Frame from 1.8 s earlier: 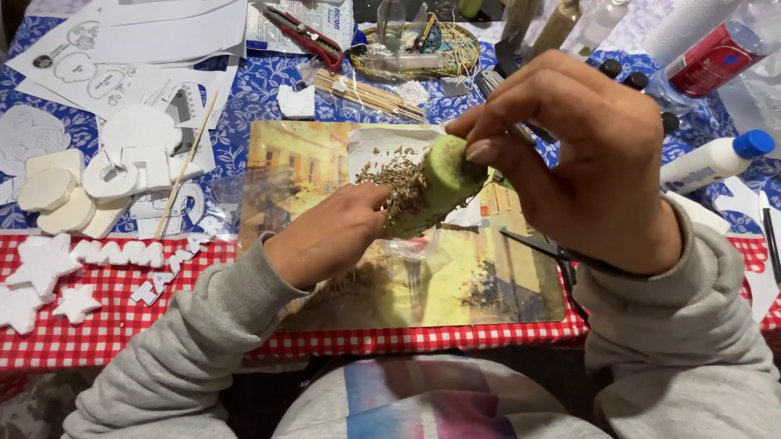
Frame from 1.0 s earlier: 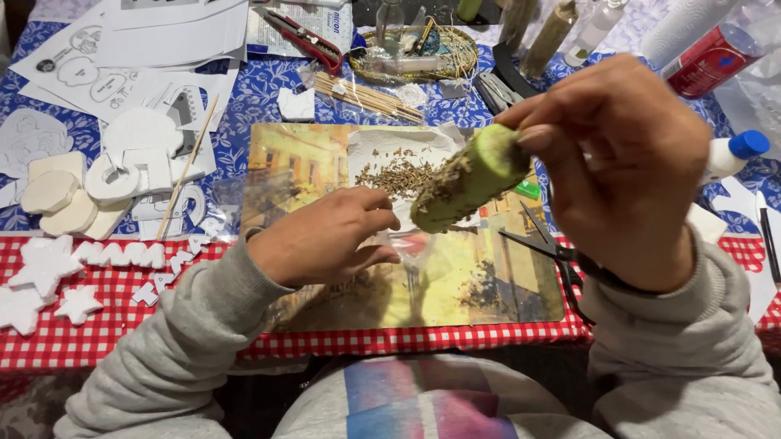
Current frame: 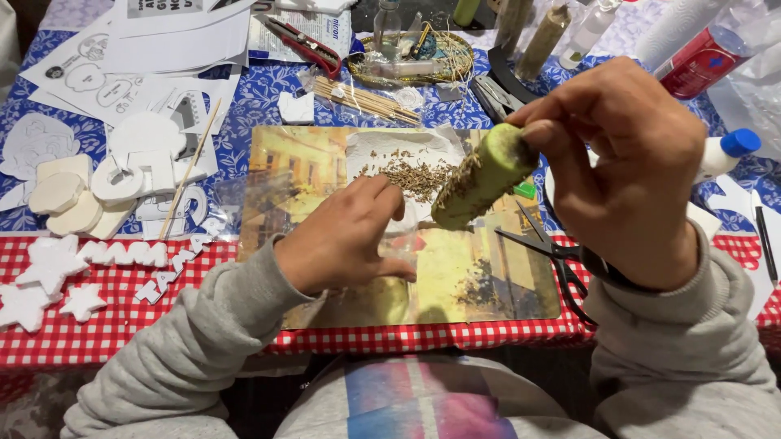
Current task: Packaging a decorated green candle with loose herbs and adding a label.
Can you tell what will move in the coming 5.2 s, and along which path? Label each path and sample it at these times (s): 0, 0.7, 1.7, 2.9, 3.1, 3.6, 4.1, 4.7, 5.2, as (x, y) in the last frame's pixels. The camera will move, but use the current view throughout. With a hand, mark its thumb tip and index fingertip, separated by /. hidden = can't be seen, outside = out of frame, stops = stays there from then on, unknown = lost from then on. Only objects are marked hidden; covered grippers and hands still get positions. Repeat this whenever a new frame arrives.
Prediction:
green herb-coated candle: (481, 177) (443, 129) (423, 134) (415, 130) (415, 132) stops
clear plastic bag: (397, 241) (384, 231) (392, 237) (389, 241) (389, 241) (388, 241) (388, 241) (392, 225) (409, 247)
left hand: (410, 272)/(389, 220) (368, 218)/(373, 203) (392, 235)/(378, 230) (390, 233)/(376, 231) (389, 234)/(376, 230) (389, 233)/(375, 231) (390, 232)/(376, 230) (380, 216)/(377, 210) (381, 264)/(378, 257)
right hand: (535, 112)/(547, 113) (466, 89)/(474, 89) (434, 98)/(441, 95) (424, 88)/(436, 88) (425, 90)/(436, 89) (420, 90)/(429, 89) (414, 87)/(426, 83) (417, 247)/(394, 225) (428, 250)/(429, 237)

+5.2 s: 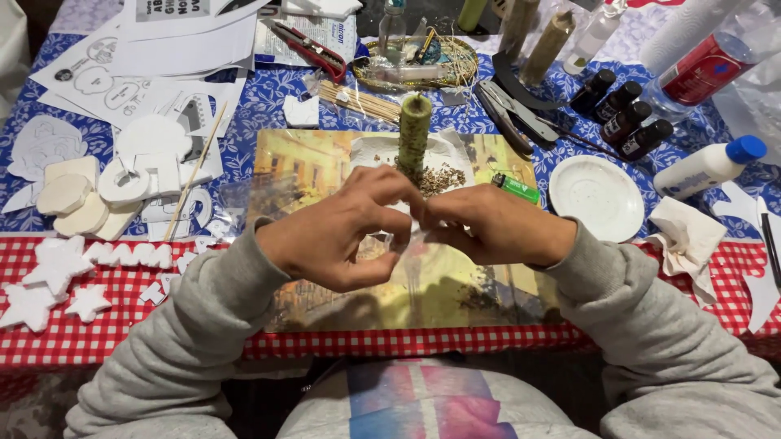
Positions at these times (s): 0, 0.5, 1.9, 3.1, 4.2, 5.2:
clear plastic bag: (415, 244) (426, 311) (422, 214) (424, 258) (422, 263) (406, 270)
left hand: (388, 259)/(385, 252) (399, 305)/(392, 283) (407, 268)/(407, 203) (411, 278)/(404, 255) (411, 269)/(414, 266) (408, 254)/(441, 272)
right hand: (433, 249)/(434, 235) (455, 301)/(445, 290) (458, 237)/(418, 209) (461, 279)/(438, 267) (452, 283)/(434, 255) (478, 195)/(472, 180)

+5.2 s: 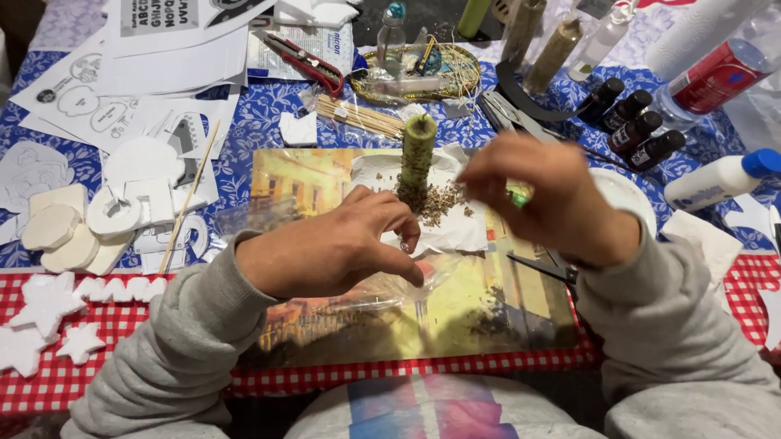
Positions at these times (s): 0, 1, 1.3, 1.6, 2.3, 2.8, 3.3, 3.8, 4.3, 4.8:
clear plastic bag: (397, 283) (424, 284) (435, 266) (431, 268) (426, 263) (405, 241) stops
left hand: (398, 266)/(432, 284) (413, 300)/(418, 280) (419, 298)/(417, 260) (418, 287)/(415, 270) (409, 286)/(416, 251) (426, 261)/(399, 176) (416, 264)/(406, 197) (409, 270)/(401, 202) stops
right hand: (466, 204)/(460, 190) (444, 301)/(435, 293) (439, 281)/(458, 272) (440, 304)/(469, 270) (442, 296)/(441, 280) (426, 270)/(397, 226) (427, 280)/(418, 264) (451, 262)/(426, 244) (468, 253)/(431, 240) (420, 120)/(417, 103)

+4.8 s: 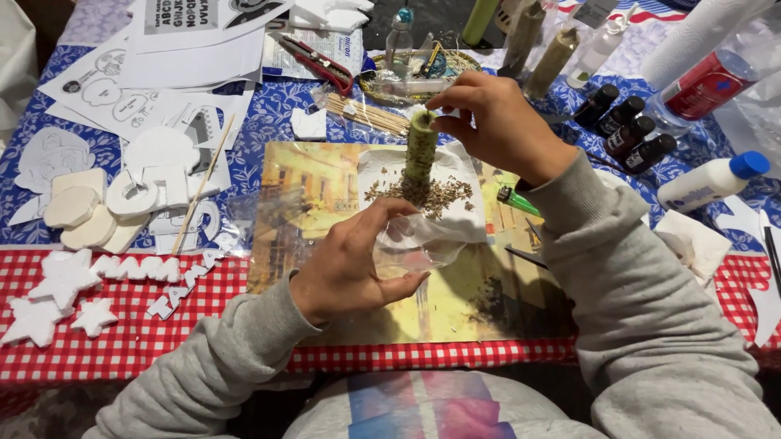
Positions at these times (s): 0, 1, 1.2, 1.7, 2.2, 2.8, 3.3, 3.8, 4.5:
green herb-coated candle: (420, 152) (432, 133) (432, 133) (435, 134) (434, 132) (421, 151) (454, 116) (483, 143) (449, 174)
clear plastic bag: (415, 244) (396, 244) (393, 239) (394, 236) (395, 236) (394, 237) (400, 242) (408, 241) (410, 241)
left hand: (421, 277)/(412, 209) (418, 277)/(405, 205) (413, 277)/(401, 200) (411, 273)/(401, 199) (411, 275)/(398, 200) (413, 277)/(400, 203) (418, 281)/(406, 207) (435, 278)/(415, 196) (438, 271)/(409, 190)
right hand: (433, 123)/(430, 107) (441, 67)/(453, 71) (437, 81)/(457, 89) (437, 87)/(456, 85) (441, 85)/(456, 80) (429, 99)/(439, 104) (490, 49)/(507, 63) (575, 26)/(573, 46) (521, 71)/(540, 83)

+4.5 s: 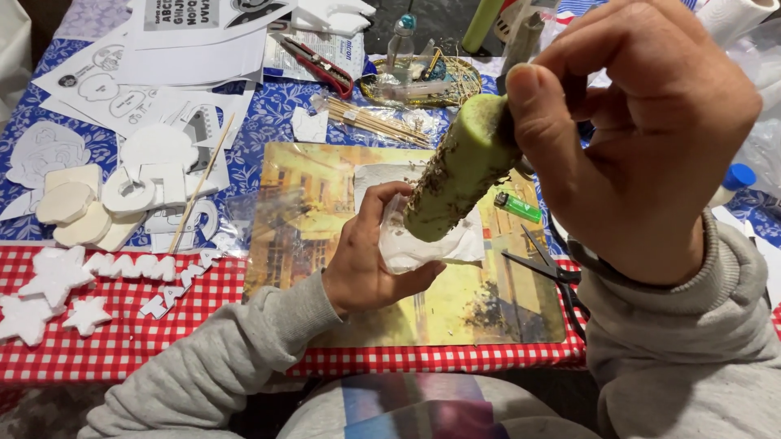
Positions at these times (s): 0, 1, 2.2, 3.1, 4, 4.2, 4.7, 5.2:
green herb-coated candle: (460, 168) (450, 175) (405, 204) (405, 175) (420, 175) (427, 176) (417, 199) (404, 214)
clear plastic bag: (412, 238) (417, 228) (402, 201) (401, 160) (420, 159) (431, 160) (421, 181) (412, 204)
left hand: (439, 268)/(412, 188) (441, 255)/(411, 178) (439, 230)/(406, 158) (441, 175)/(401, 103) (403, 231)/(410, 178) (426, 232)/(437, 185) (424, 237)/(437, 179) (415, 250)/(425, 202)
right hand: (529, 73)/(547, 84) (498, 94)/(520, 114) (412, 182)/(429, 173) (418, 170)/(418, 162) (434, 125)/(452, 111) (435, 124)/(443, 106) (425, 178)/(421, 161) (417, 198)/(415, 187)

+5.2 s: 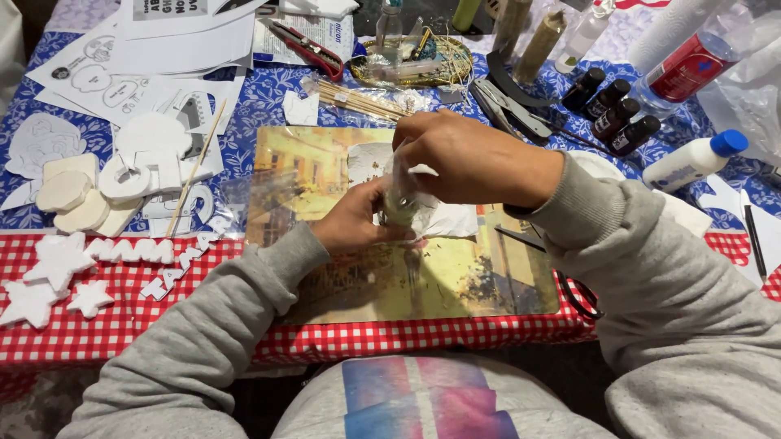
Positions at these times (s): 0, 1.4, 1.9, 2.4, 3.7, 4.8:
green herb-coated candle: (398, 205) (400, 218) (399, 222) (400, 221) (395, 200) (392, 169)
clear plastic bag: (405, 195) (419, 198) (418, 199) (414, 195) (409, 181) (401, 144)
left hand: (411, 241)/(420, 193) (407, 190)/(400, 172) (406, 184)/(400, 173) (375, 175)/(379, 167) (406, 158)/(403, 154) (402, 98)/(408, 99)
right hand: (409, 188)/(406, 177) (457, 197)/(454, 163) (459, 178)/(458, 145) (465, 169)/(463, 154) (434, 142)/(437, 129) (430, 264)/(411, 250)

